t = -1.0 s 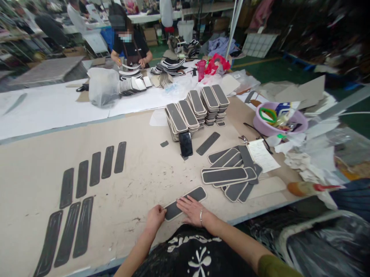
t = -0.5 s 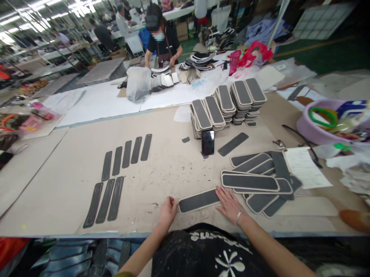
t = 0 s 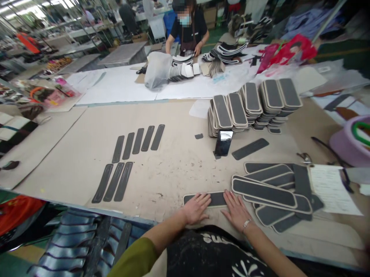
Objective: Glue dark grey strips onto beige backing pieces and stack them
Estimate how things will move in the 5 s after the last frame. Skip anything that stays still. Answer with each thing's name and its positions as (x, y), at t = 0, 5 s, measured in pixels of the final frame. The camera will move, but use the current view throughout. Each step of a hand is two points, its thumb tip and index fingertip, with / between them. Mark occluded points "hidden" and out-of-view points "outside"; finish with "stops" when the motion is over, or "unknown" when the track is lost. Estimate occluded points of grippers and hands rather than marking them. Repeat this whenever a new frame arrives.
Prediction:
dark grey strip on beige backing: (209, 200) (264, 197)
dark grey strip: (158, 137) (202, 201)
left hand: (209, 219)/(211, 201) (170, 193)/(171, 193)

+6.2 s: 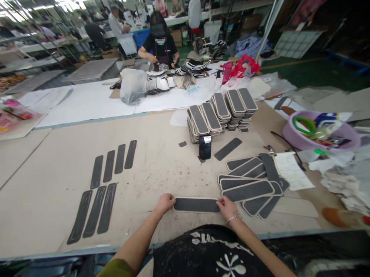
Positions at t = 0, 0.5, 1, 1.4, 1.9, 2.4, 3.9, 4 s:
right hand: (218, 202)/(220, 204) (218, 201)/(220, 204) (218, 201)/(219, 203) (218, 202)/(220, 203) (218, 202)/(219, 202) (218, 202)/(219, 201) (213, 215)/(212, 198) (213, 214)/(212, 198)

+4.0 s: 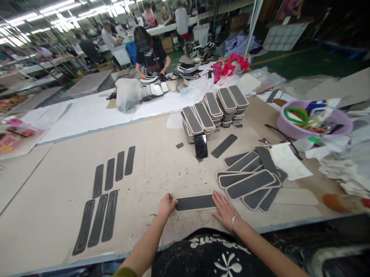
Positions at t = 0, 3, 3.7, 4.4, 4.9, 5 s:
dark grey strip: (196, 202) hidden (249, 192) stops
beige backing piece: (196, 202) hidden (249, 192) stops
dark grey strip: (110, 215) (110, 215) (110, 215) (168, 216) (187, 206) (190, 209)
left hand: (174, 201)/(172, 202) (116, 238)/(118, 239) (108, 239)/(110, 242) (144, 223)/(148, 227) (160, 211)/(161, 211) (165, 209)/(166, 211)

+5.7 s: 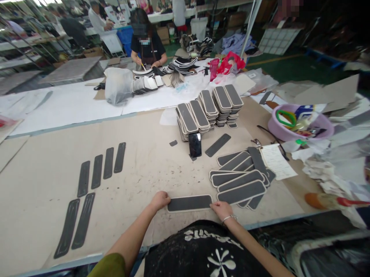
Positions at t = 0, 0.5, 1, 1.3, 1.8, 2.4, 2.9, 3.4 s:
left hand: (168, 199)/(168, 203) (169, 201)/(169, 203) (169, 202)/(168, 203) (169, 203)/(169, 203) (170, 215)/(174, 212) stops

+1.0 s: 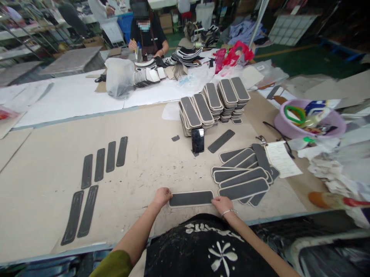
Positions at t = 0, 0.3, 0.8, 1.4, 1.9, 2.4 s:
left hand: (170, 197)/(170, 197) (170, 198)/(170, 197) (171, 209)/(175, 206) stops

